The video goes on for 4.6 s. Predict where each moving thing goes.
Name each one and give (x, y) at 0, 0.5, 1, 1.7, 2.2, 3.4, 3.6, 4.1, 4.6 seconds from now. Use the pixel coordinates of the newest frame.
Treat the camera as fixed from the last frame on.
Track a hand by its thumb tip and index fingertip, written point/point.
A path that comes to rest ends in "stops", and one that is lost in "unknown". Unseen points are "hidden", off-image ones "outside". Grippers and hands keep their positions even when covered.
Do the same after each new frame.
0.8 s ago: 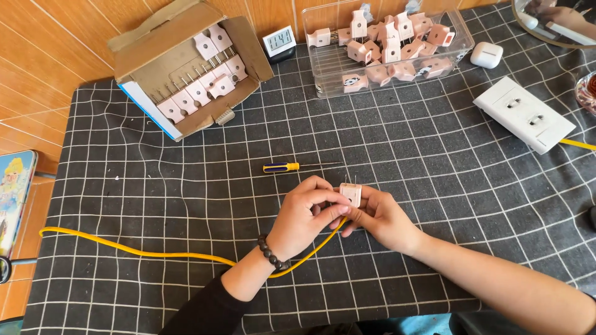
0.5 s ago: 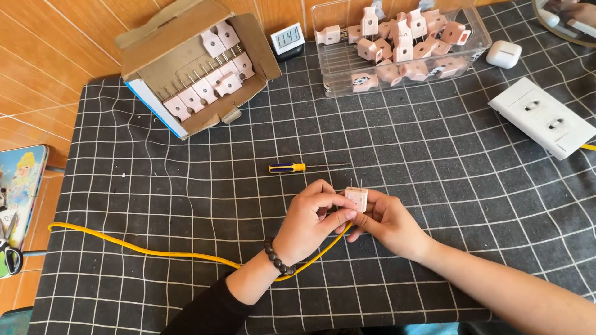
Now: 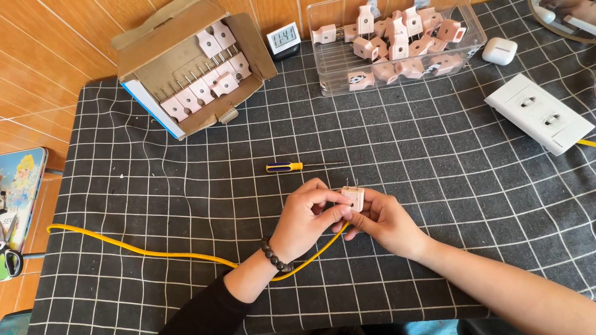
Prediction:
pink plug with yellow cable: (353, 199) (350, 205) (349, 205) (387, 169) (388, 165) (388, 165) (388, 166) (386, 168) (382, 170)
yellow and blue screwdriver: (296, 166) (296, 166) (296, 166) (304, 161) (323, 182) (330, 198) (332, 198) (331, 195) (338, 202)
left hand: (347, 208)/(347, 199) (352, 214)/(353, 189) (348, 212)/(350, 192) (290, 173)/(302, 153) (320, 190)/(328, 171) (332, 203)/(333, 192) (332, 206)/(334, 194) (334, 203)/(330, 180) (344, 211)/(349, 203)
right hand: (340, 213)/(334, 203) (337, 222)/(333, 209) (339, 224)/(335, 217) (377, 178)/(367, 167) (377, 174)/(368, 162) (376, 177)/(369, 161) (376, 178)/(375, 172) (376, 178)/(379, 179) (372, 178)/(378, 181)

